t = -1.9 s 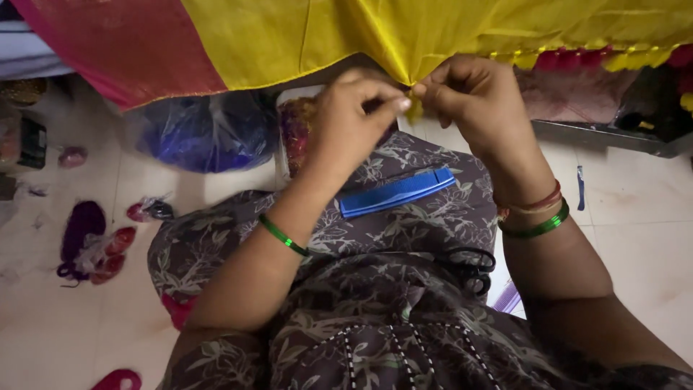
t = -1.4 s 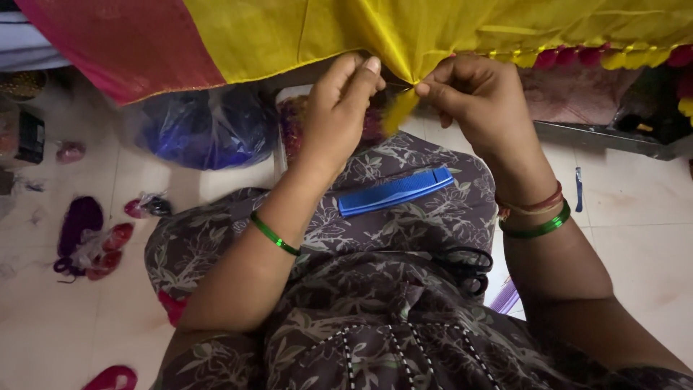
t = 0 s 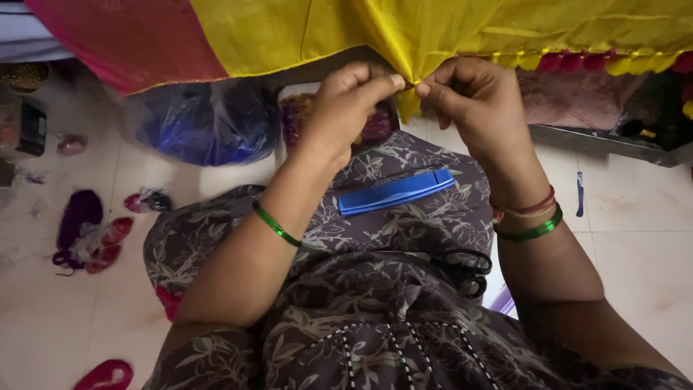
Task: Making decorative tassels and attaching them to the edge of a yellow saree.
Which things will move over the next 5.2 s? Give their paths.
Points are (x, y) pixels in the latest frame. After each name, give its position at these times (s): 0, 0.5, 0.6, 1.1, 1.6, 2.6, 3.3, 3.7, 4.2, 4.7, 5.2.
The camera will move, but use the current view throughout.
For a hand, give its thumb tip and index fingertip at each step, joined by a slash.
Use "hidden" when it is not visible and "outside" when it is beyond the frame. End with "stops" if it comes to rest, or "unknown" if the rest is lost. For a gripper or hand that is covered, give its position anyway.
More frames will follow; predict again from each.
yellow silk thread bundle: (408, 104) (409, 107) (404, 107) (403, 96) (414, 110) hidden (407, 123) (419, 102) (425, 99) (429, 92) (416, 121)
left hand: (396, 80)/(399, 87) (362, 70)/(365, 102) (351, 85)/(362, 129) (373, 151)/(378, 148) (398, 94)/(395, 87) (421, 103)/(423, 97) (403, 97)/(399, 98) (415, 98)/(409, 98) (422, 97)/(414, 99) (432, 113)/(427, 108) (418, 84)/(442, 65)
right hand: (422, 87)/(424, 91) (422, 84)/(426, 88) (422, 82)/(425, 87) (422, 81)/(428, 85) (427, 86)/(432, 88) (453, 100)/(448, 99) (413, 95)/(406, 81) (426, 96)/(430, 84) (431, 102)/(435, 83) (455, 67)/(470, 72) (433, 106)/(439, 103)

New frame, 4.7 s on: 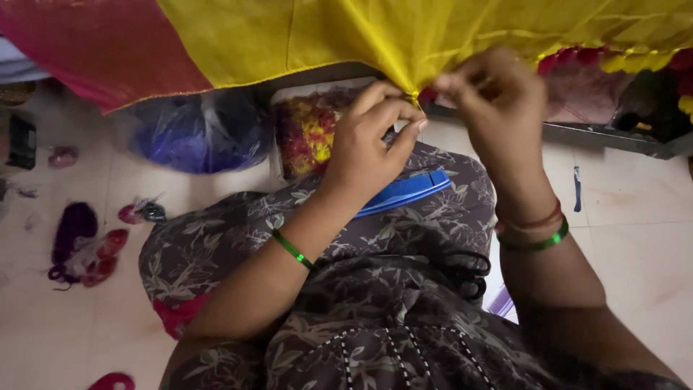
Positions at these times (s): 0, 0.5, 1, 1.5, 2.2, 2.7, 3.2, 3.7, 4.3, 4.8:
yellow saree with pink border: (338, 29) (340, 29) (334, 29) (324, 33) (329, 37) (329, 39) (333, 43) (328, 37) (330, 20) (326, 13)
yellow silk thread bundle: (415, 104) (404, 133) (403, 127) (402, 129) (401, 132) (410, 131) (412, 124) (394, 103) (386, 80) (380, 72)
black-handled scissors: (450, 266) (450, 266) (450, 266) (450, 266) (450, 266) (450, 266) (450, 266) (450, 266) (459, 264) (463, 163)
left hand: (419, 124)/(414, 119) (403, 98)/(425, 79) (388, 95)/(377, 100) (404, 111)/(401, 112) (392, 108)/(391, 107) (412, 110)/(405, 105) (391, 93)/(388, 94) (395, 122)/(395, 118) (380, 80)/(374, 84) (361, 80)/(354, 85)
right hand: (439, 79)/(454, 83) (420, 117)/(425, 114) (441, 112)/(420, 104) (418, 116)/(419, 108) (412, 107)/(407, 97) (427, 121)/(425, 99) (434, 101)/(451, 104) (401, 152)/(400, 151) (482, 286)/(468, 261) (495, 215)/(498, 212)

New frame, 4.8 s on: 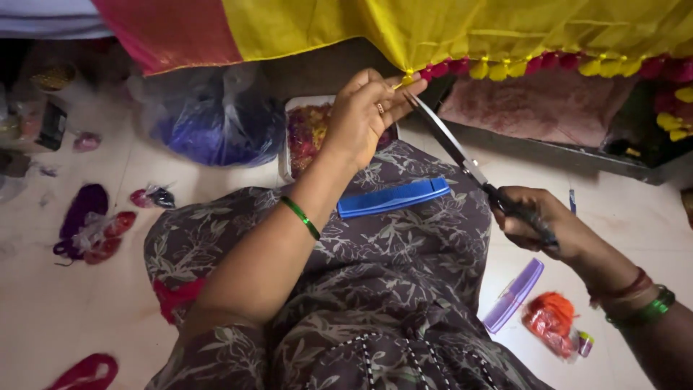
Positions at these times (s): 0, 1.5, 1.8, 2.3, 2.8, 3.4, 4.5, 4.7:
yellow saree with pink border: (363, 19) (375, 19) (379, 17) (375, 22) (375, 22) (375, 22) (401, 16) (389, 7)
yellow silk thread bundle: (406, 81) (411, 102) (415, 107) (412, 113) (375, 117) (369, 125) (407, 142) (419, 155)
black-handled scissors: (479, 175) (537, 129) (514, 114) (506, 118) (446, 246) (441, 252) stops
left hand: (387, 87)/(380, 91) (412, 95)/(419, 96) (413, 100)/(422, 106) (414, 100)/(421, 104) (373, 106)/(381, 106) (357, 110)/(370, 111) (453, 80)/(446, 68) (425, 71)/(421, 60)
right hand: (506, 228)/(506, 226) (556, 190)/(573, 155) (529, 173)/(530, 114) (515, 170)/(527, 133) (468, 279)/(453, 256) (409, 118)/(398, 115) (431, 141)/(433, 134) (450, 134)/(449, 135)

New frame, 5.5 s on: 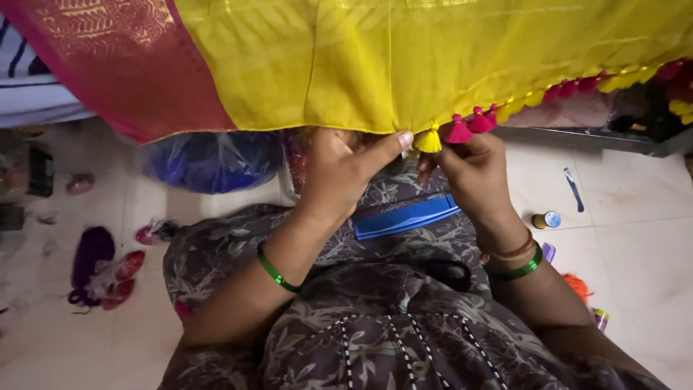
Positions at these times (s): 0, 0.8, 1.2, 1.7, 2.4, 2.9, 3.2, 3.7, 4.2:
yellow saree with pink border: (346, 63) (350, 68) (348, 62) (339, 63) (341, 65) (351, 57) (351, 53) (352, 54) (360, 47)
yellow silk thread bundle: hidden hidden (392, 170) (394, 168) (415, 143) (430, 101) (413, 132) stops
long metal needle: hidden hidden (421, 112) (440, 106) (467, 97) (484, 88) hidden hidden hidden
left hand: (405, 138)/(397, 111) (407, 142)/(401, 121) (405, 126)/(415, 143) (416, 128)/(423, 124) (411, 116)/(426, 115) (413, 121)/(419, 129) (407, 125)/(415, 124) (404, 130)/(416, 135) (417, 111)/(420, 110)
right hand: (434, 144)/(423, 142) (426, 147)/(419, 145) (417, 144)/(414, 136) (427, 119)/(430, 116) (464, 87)/(471, 92) (489, 82)/(513, 57) (418, 189)/(447, 180) (440, 104)/(414, 113) (419, 137)/(404, 134)

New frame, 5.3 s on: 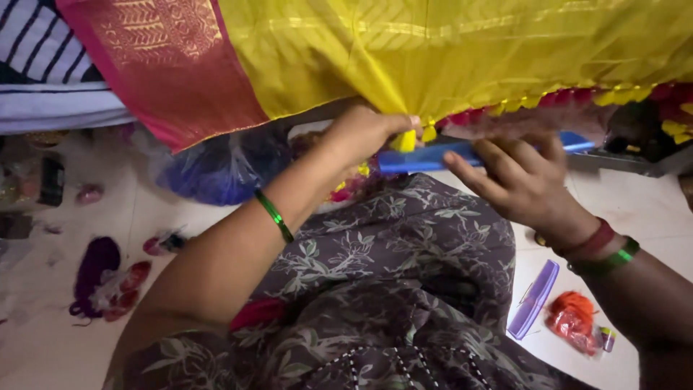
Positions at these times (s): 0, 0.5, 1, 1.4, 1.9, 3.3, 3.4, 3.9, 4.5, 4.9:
yellow saree with pink border: (374, 56) (369, 54) (372, 52) (368, 50) (369, 58) (371, 46) (374, 41) (385, 30) (380, 36) (385, 39)
yellow silk thread bundle: (405, 141) (404, 136) (405, 134) (401, 137) (410, 138) (415, 146) (415, 140) (415, 145) (415, 151) (415, 156)
blue comb: (482, 153) (495, 144) (498, 144) (461, 182) (409, 240) stops
thin gold thread: hidden hidden hidden hidden hidden (421, 27) (421, 27) (421, 27) (421, 27) (427, 59)
left hand: (414, 122)/(414, 127) (414, 121)/(414, 124) (412, 119)/(412, 124) (410, 119)/(403, 117) (411, 146)/(421, 149) (415, 132)/(418, 141) (415, 136)/(419, 137) (416, 133)/(418, 133) (416, 141)/(420, 142) (414, 144)/(415, 151)
right hand: (467, 162)/(445, 147) (462, 164)/(439, 160) (459, 174)/(443, 163) (450, 196)/(425, 191) (439, 135)/(418, 128) (420, 149)/(414, 138) (420, 144)/(417, 126) (422, 143)/(406, 138) (453, 41)/(459, 38) (440, 103)/(439, 103)

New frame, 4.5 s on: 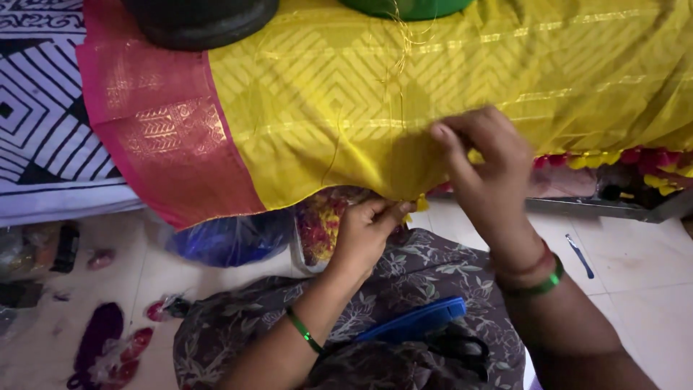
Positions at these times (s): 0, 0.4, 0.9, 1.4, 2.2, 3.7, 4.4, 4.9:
yellow saree with pink border: (368, 114) (372, 117) (363, 121) (354, 136) (355, 138) (362, 134) stops
yellow silk thread bundle: (407, 216) (408, 221) (400, 200) (404, 207) (396, 214) (394, 198) (394, 194) (395, 191)
thin gold thread: (403, 114) (411, 143) hidden hidden hidden (382, 200) (382, 196) (382, 194)
left hand: (407, 207)/(412, 206) (406, 210)/(407, 215) (389, 188)/(401, 192) (395, 197)/(407, 203) (392, 200)/(403, 204) (390, 204)/(392, 200) (381, 202)/(383, 197) (390, 199)/(390, 190)
right hand: (433, 130)/(438, 127) (426, 183)/(425, 184) (632, 243)/(616, 223) (412, 245)/(404, 225) (405, 248)/(403, 241) (414, 201)/(413, 191) (386, 180)/(382, 175) (418, 208)/(414, 205)

